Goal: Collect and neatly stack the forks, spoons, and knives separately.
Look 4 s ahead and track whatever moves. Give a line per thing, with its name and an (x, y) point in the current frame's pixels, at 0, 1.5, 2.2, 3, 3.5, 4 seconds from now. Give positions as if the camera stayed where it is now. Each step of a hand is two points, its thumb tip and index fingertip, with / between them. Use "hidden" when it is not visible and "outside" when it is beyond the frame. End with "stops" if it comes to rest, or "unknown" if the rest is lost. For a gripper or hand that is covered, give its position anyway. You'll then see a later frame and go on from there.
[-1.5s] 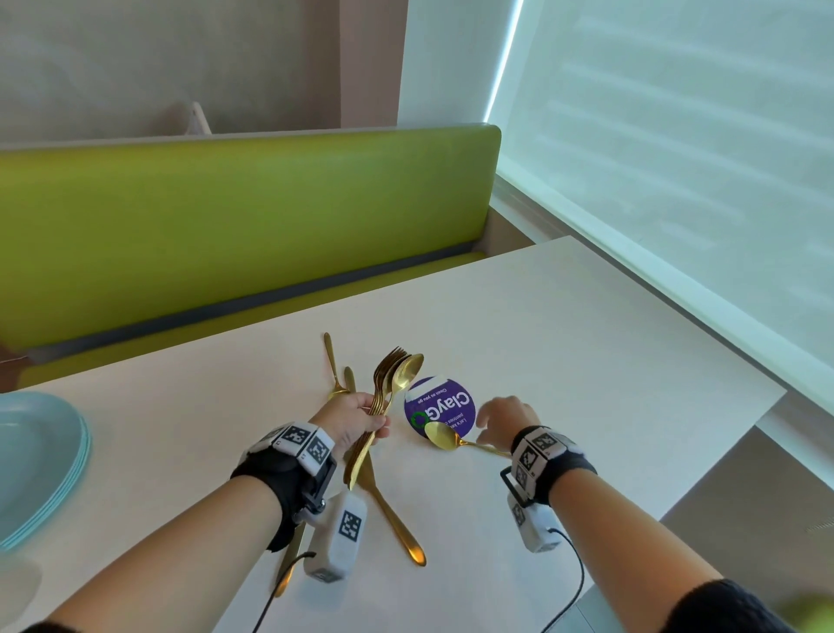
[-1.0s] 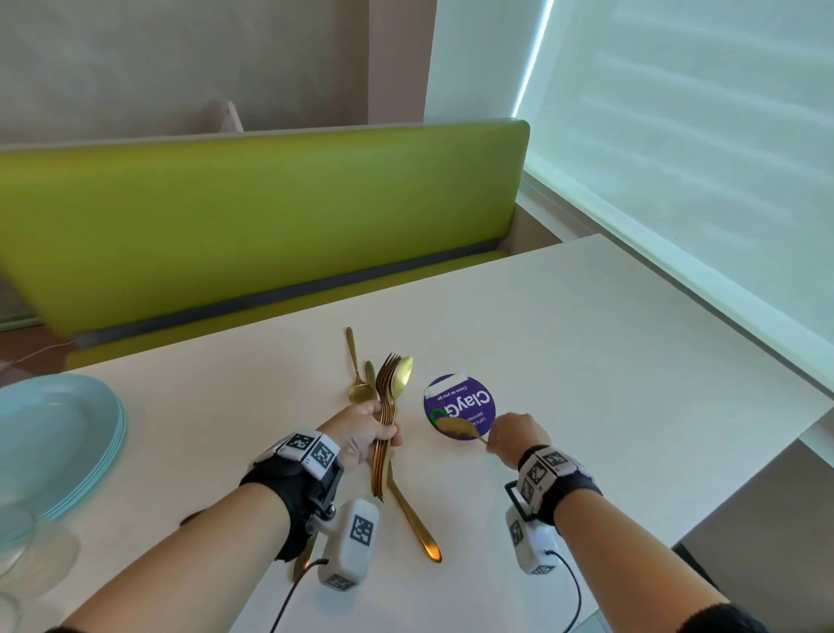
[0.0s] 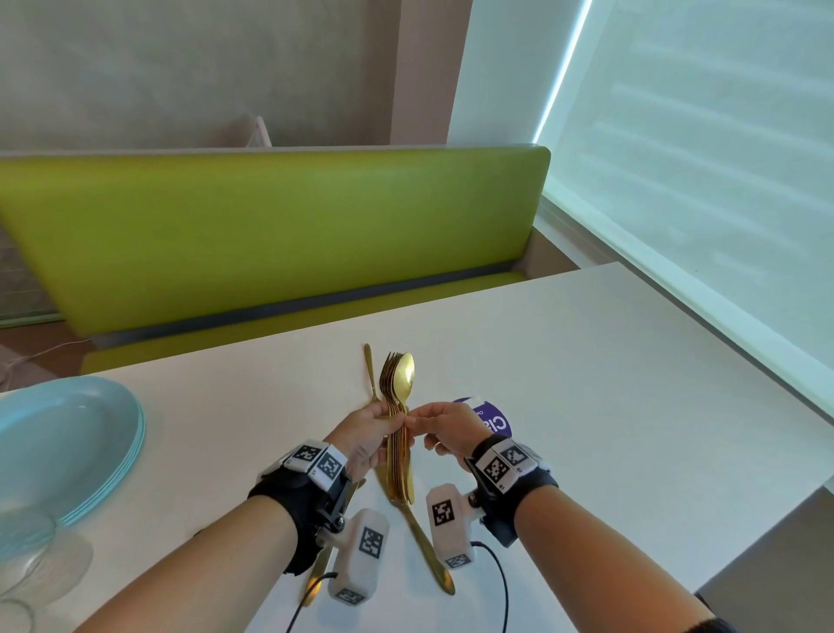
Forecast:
bunch of gold forks and spoons: (397, 418) (306, 396) (324, 441) (341, 488) (247, 568) outside
gold spoon: (374, 410) (374, 410) (349, 434) hidden hidden hidden
left hand: (404, 416)/(410, 415) (313, 395)/(315, 385) (339, 443)/(344, 435) (365, 475)/(364, 480) (267, 567)/(270, 553) outside
right hand: (403, 418)/(405, 425) (370, 385)/(373, 392) (389, 432)/(381, 428) (386, 473)/(370, 463) (294, 575)/(292, 547) outside

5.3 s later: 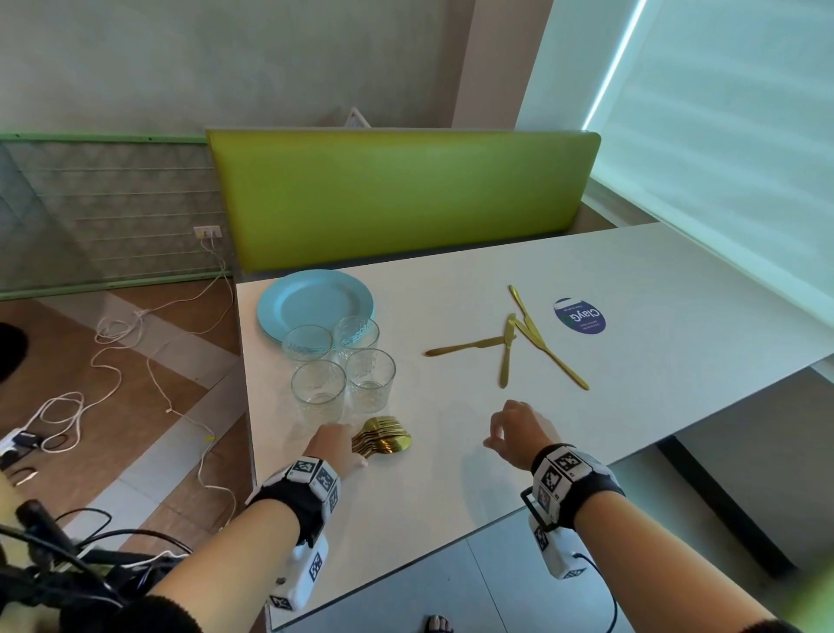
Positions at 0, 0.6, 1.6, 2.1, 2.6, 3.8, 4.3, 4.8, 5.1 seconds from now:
bunch of gold forks and spoons: (362, 442) (396, 431) stops
gold knife: (506, 351) (506, 351) (510, 350) (520, 348) (505, 329) (492, 312) (496, 309) (474, 305) (460, 301)
gold knife: (550, 354) (550, 354) (550, 354) (550, 354) (550, 354) (533, 319) (501, 311) (479, 305) (464, 301)
left hand: (368, 452)/(354, 426) (433, 386)/(431, 384) (487, 311)/(487, 314) (504, 321)/(503, 328) (509, 327)/(512, 334) (498, 313)/(501, 317) (500, 314)/(509, 317) (474, 311)/(485, 309) (459, 307)/(471, 304)
right hand: (482, 431)/(491, 431) (504, 394)/(512, 395) (505, 355)/(513, 359) (513, 348)/(519, 357) (506, 336)/(503, 345) (537, 326)/(536, 333) (501, 309)/(499, 317) (501, 301)/(498, 306) (522, 305)/(530, 310)

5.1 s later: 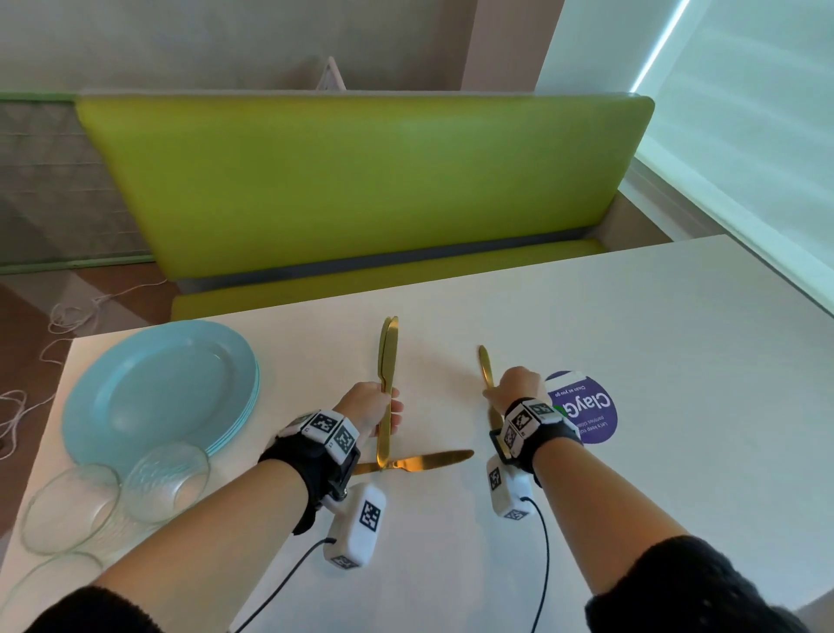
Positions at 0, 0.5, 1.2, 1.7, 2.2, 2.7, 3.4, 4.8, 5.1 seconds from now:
gold knife: (390, 392) (395, 375) hidden hidden hidden hidden hidden hidden hidden
gold knife: (489, 381) (484, 374) (427, 415) (437, 378) hidden hidden hidden hidden hidden
gold knife: (404, 463) (404, 463) (404, 463) (404, 463) (404, 463) (341, 479) (403, 466) hidden hidden
bunch of gold knives: hidden hidden (398, 397) (396, 431) (358, 408) (346, 410) (387, 430) outside outside
left hand: (384, 399)/(398, 399) (388, 390)/(403, 389) (397, 395)/(407, 405) (400, 443)/(413, 444) (348, 424)/(368, 425) (338, 425)/(356, 419) (381, 451)/(397, 446) outside outside
right hand: (488, 392)/(500, 401) (492, 392)/(496, 393) (432, 392)/(427, 393) (394, 414)/(402, 417) (373, 428)/(373, 419) (377, 456)/(382, 458) (421, 440)/(414, 445) outside outside

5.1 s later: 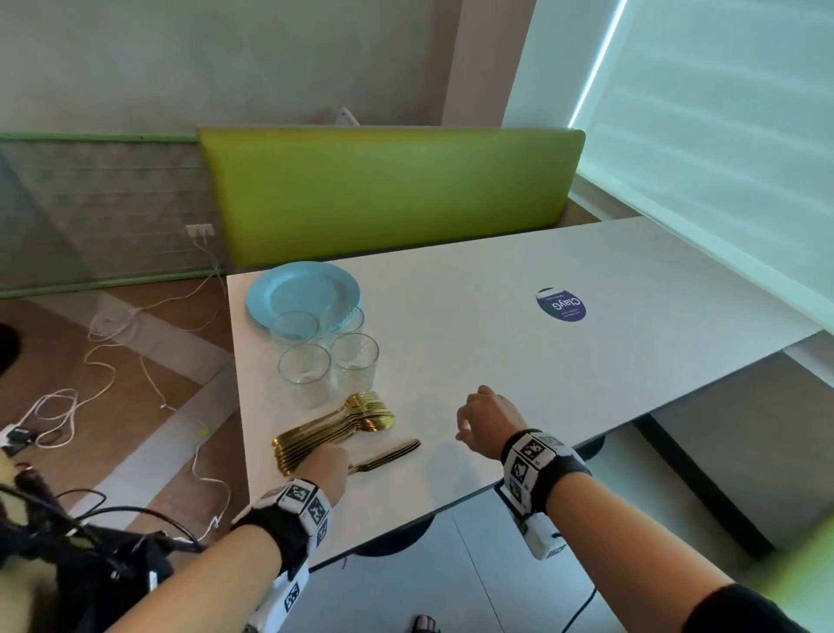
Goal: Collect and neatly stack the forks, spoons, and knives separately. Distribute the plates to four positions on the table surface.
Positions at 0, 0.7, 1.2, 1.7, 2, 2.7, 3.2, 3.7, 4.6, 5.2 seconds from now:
bunch of gold knives: (362, 466) (354, 456) stops
light blue plate: (302, 294) (302, 294) (302, 294) (302, 294) (303, 303) (316, 269) (395, 229) (493, 289) (545, 366) (521, 387)
left hand: (337, 463)/(341, 457) (329, 447)/(337, 443) (352, 320)/(352, 332) (292, 256)/(280, 250) (265, 286)/(251, 275) (270, 267)/(259, 257) (344, 203)/(331, 214) (437, 235)/(429, 273) (352, 249)/(337, 263) (343, 260)/(330, 273)
right hand: (455, 425)/(457, 421) (463, 434)/(466, 431) (445, 379)/(451, 378) (391, 290)/(400, 294) (359, 286)/(370, 283) (363, 269)/(372, 248) (449, 247)/(452, 232) (558, 307)/(549, 316) (589, 397)/(583, 391) (543, 409)/(543, 418)

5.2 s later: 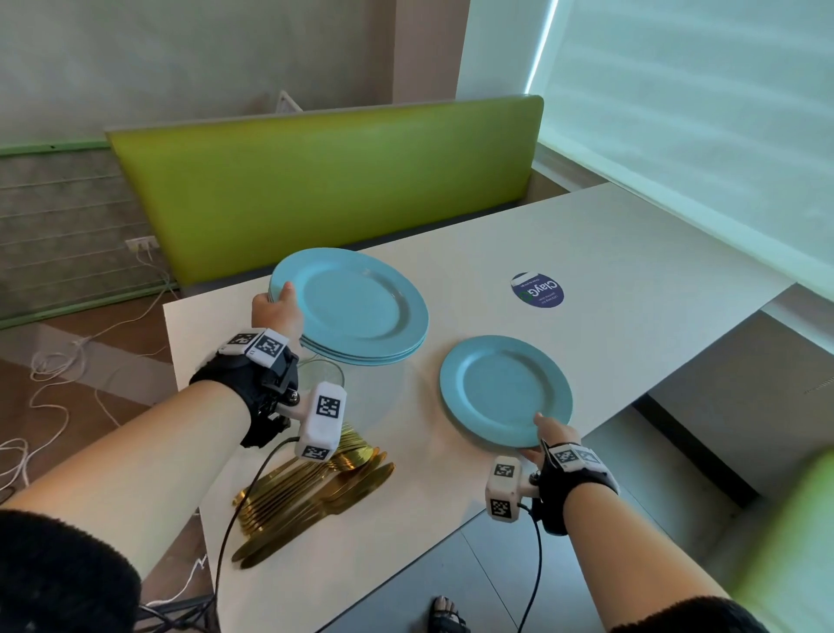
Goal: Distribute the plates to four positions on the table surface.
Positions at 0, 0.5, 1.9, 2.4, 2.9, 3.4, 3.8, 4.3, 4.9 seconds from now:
light blue plate: (506, 389) (502, 389) (487, 402) stops
light blue plate: (349, 301) (381, 303) (611, 272) (628, 313) (622, 324) (622, 322) (627, 316) stops
light blue plate: hidden hidden (515, 249) (500, 247) (503, 254) (515, 255) (531, 264) (507, 277) (468, 282)
light blue plate: hidden hidden hidden hidden hidden hidden hidden (496, 240) (356, 234)
left hand: (286, 282)/(275, 296) (322, 278)/(313, 293) (485, 215)/(476, 232) (470, 218)/(459, 233) (475, 223)/(465, 240) (486, 222)/(475, 240) (495, 223)/(486, 245) (457, 229)/(454, 251) (311, 224)/(306, 240)
right hand: (532, 416)/(532, 423) (529, 413)/(536, 425) (679, 272)/(666, 286) (675, 318)/(664, 331) (655, 327)/(651, 346) (650, 336)/(652, 350) (612, 264)/(608, 286) (564, 273)/(559, 278) (513, 278)/(511, 278)

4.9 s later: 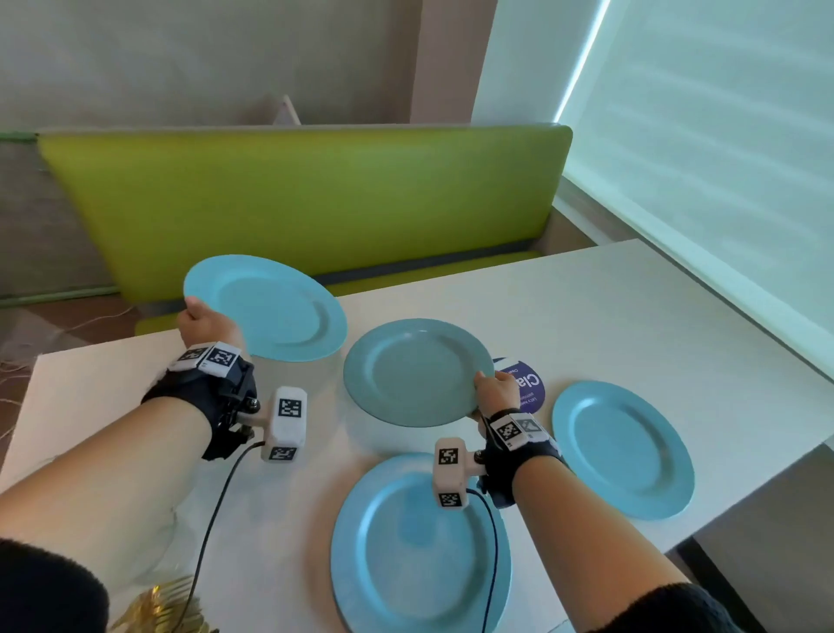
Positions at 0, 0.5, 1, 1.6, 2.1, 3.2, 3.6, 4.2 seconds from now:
light blue plate: (418, 372) (360, 372) (353, 356) stops
light blue plate: (265, 307) (234, 316) (233, 321) (341, 332) (479, 320) (512, 317) (514, 314) (509, 319)
left hand: (187, 299)/(194, 310) (132, 313)/(149, 323) (131, 315)/(151, 325) (252, 308)/(271, 317) (359, 306)/(358, 317) (381, 320)/(376, 327) (382, 327)/(375, 335) (380, 389)/(378, 396)
right hand: (472, 380)/(467, 383) (402, 388)/(395, 389) (368, 385)/(384, 387) (411, 342)/(399, 345) (528, 348)/(527, 345) (535, 335)/(536, 347) (537, 347)/(535, 350) (520, 410)/(518, 407)

